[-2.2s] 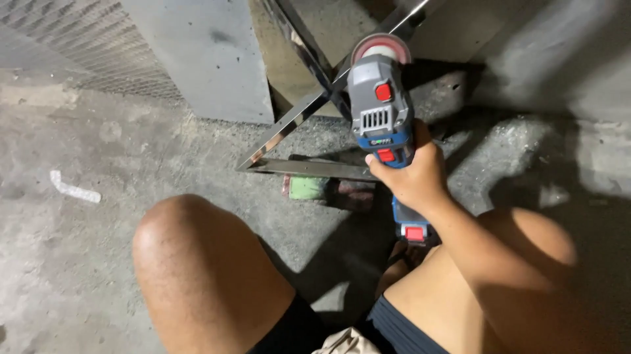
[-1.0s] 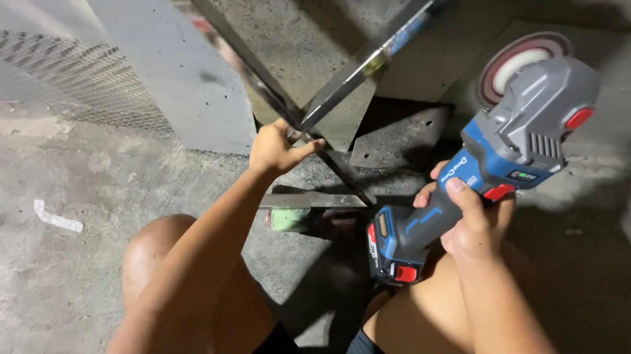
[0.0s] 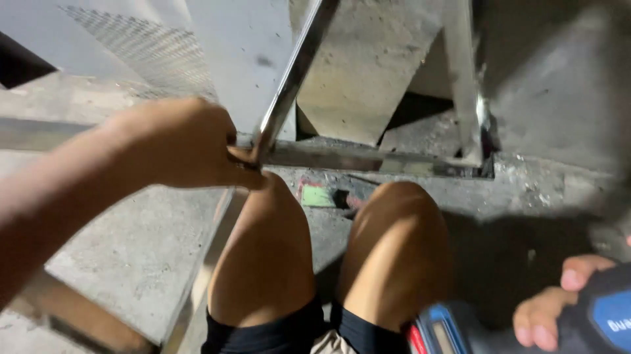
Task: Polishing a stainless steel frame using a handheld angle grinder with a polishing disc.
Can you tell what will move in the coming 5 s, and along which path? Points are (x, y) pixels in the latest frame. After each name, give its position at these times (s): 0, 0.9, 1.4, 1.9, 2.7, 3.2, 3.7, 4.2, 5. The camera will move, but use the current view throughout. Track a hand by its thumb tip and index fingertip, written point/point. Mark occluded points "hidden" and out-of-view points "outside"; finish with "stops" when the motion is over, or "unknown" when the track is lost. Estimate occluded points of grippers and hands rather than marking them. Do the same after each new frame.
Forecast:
blue and gray cordless angle grinder: (592, 320) (489, 270) (422, 261) (384, 259) (383, 265) (426, 270) (412, 264) (495, 246) (418, 184)
stainless steel X-shaped frame: (254, 155) (286, 183) (291, 183) (291, 184) (292, 184) (296, 187) (292, 185) (278, 162) (268, 153)
left hand: (262, 183)/(199, 172) (293, 201)/(266, 198) (300, 207)/(270, 188) (299, 206)/(269, 193) (302, 206)/(272, 194) (305, 209)/(270, 198) (300, 205)/(273, 191) (288, 179)/(238, 199) (294, 170)/(238, 195)
right hand: (628, 245)/(566, 276) (505, 286)/(496, 250) (424, 270)/(414, 254) (384, 266)/(380, 256) (381, 273)/(384, 269) (422, 280)/(421, 267) (413, 275)/(409, 261) (507, 257)/(484, 229) (428, 184)/(405, 173)

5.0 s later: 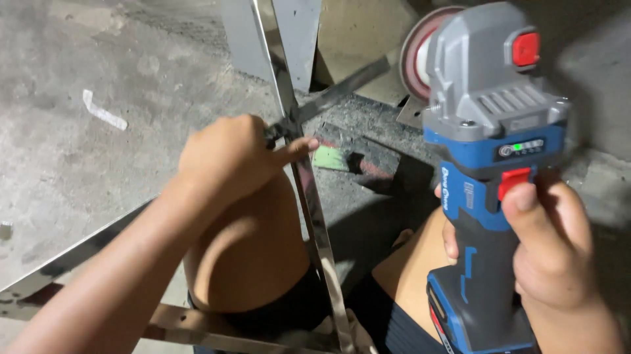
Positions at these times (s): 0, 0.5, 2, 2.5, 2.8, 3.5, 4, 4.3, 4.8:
blue and gray cordless angle grinder: (490, 187) (459, 140) (419, 175) (411, 190) (430, 168) (430, 172) (409, 198) (429, 176) (426, 175)
stainless steel X-shaped frame: (292, 123) (292, 129) (300, 138) (301, 133) stops
left hand: (316, 146)/(247, 169) (316, 148)/(249, 171) (322, 154)/(257, 178) (324, 153)/(260, 170) (324, 153)/(259, 173) (329, 177)/(258, 174) (329, 177)/(257, 172) (331, 177)/(257, 177) (330, 171)/(256, 174)
right hand: (512, 191)/(467, 169) (432, 173)/(435, 133) (401, 202)/(405, 173) (392, 221)/(395, 182) (408, 197)/(414, 171) (407, 202)/(412, 177) (389, 230)/(390, 194) (407, 204)/(413, 182) (409, 200)/(408, 170)

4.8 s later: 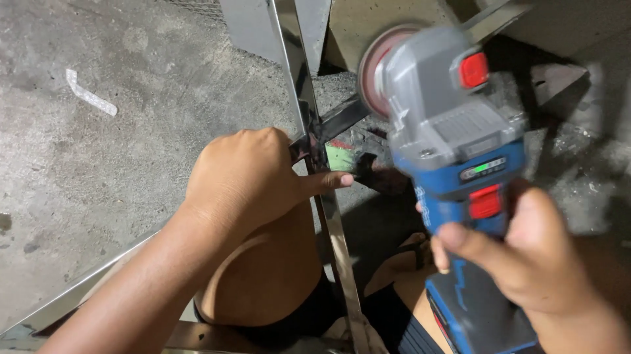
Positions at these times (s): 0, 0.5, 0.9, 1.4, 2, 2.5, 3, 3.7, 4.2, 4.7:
blue and gray cordless angle grinder: (468, 202) (546, 178) (494, 181) (467, 189) (473, 185) (491, 170) (464, 188) (450, 207) (469, 189) (456, 200)
right hand: (450, 233)/(442, 191) (626, 154)/(496, 134) (550, 160)/(465, 142) (502, 171)/(439, 163) (508, 167)/(448, 157) (536, 145)/(464, 131) (503, 168)/(440, 160) (481, 193)/(426, 176) (496, 176)/(447, 167) (489, 185)/(428, 169)

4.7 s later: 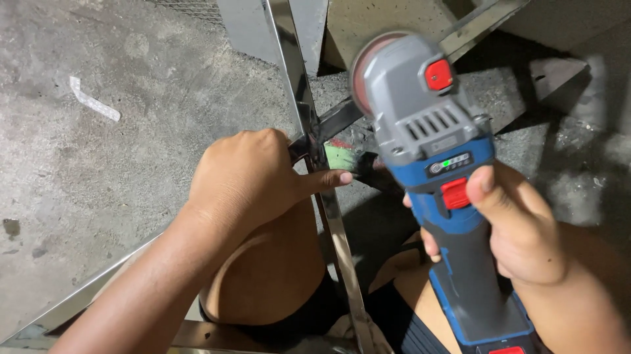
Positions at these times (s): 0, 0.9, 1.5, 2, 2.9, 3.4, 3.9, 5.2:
blue and gray cordless angle grinder: (450, 193) (475, 180) (477, 177) (481, 168) (497, 163) (485, 164) (485, 164) (486, 178)
right hand: (480, 176)/(422, 163) (517, 160)/(451, 151) (531, 146)/(451, 151) (539, 134)/(459, 134) (567, 127)/(474, 127) (541, 131)/(462, 137) (546, 129)/(461, 135) (549, 144)/(459, 157)

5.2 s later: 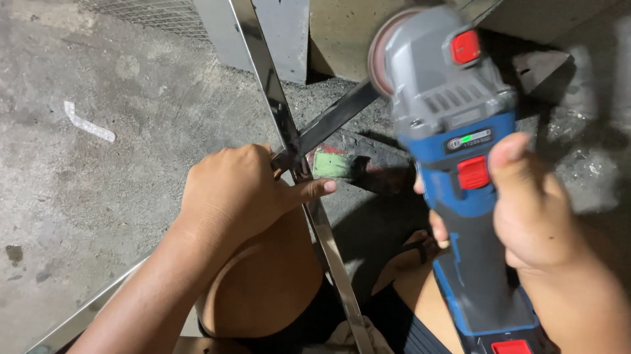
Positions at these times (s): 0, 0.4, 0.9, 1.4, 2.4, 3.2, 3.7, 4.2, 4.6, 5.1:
blue and gray cordless angle grinder: (463, 174) (472, 172) (447, 186) (462, 177) (437, 195) (430, 200) (435, 189) (428, 197) (431, 197) (421, 206)
right hand: (517, 138)/(438, 154) (526, 140)/(450, 149) (487, 155)/(424, 166) (506, 144)/(437, 156) (472, 165)/(414, 175) (459, 169)/(406, 181) (468, 159)/(412, 168) (466, 167)/(403, 174) (460, 172)/(410, 173) (448, 182)/(399, 184)

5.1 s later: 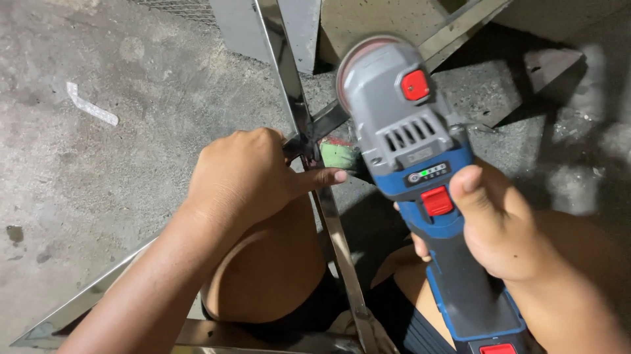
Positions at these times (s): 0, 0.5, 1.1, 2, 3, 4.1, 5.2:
blue and gray cordless angle grinder: (435, 201) (413, 222) (463, 183) (436, 209) (464, 188) (502, 190) (601, 264)
left hand: (342, 181)/(264, 188) (329, 180)/(271, 177) (344, 185)/(264, 187) (344, 183)/(262, 184) (343, 184)/(264, 187) (339, 180)/(258, 183) (325, 160)/(246, 178)
right hand: (466, 176)/(412, 178) (437, 200)/(394, 199) (509, 153)/(437, 164) (472, 184)/(412, 185) (523, 156)/(439, 164) (616, 169)/(467, 137) outside/(590, 213)

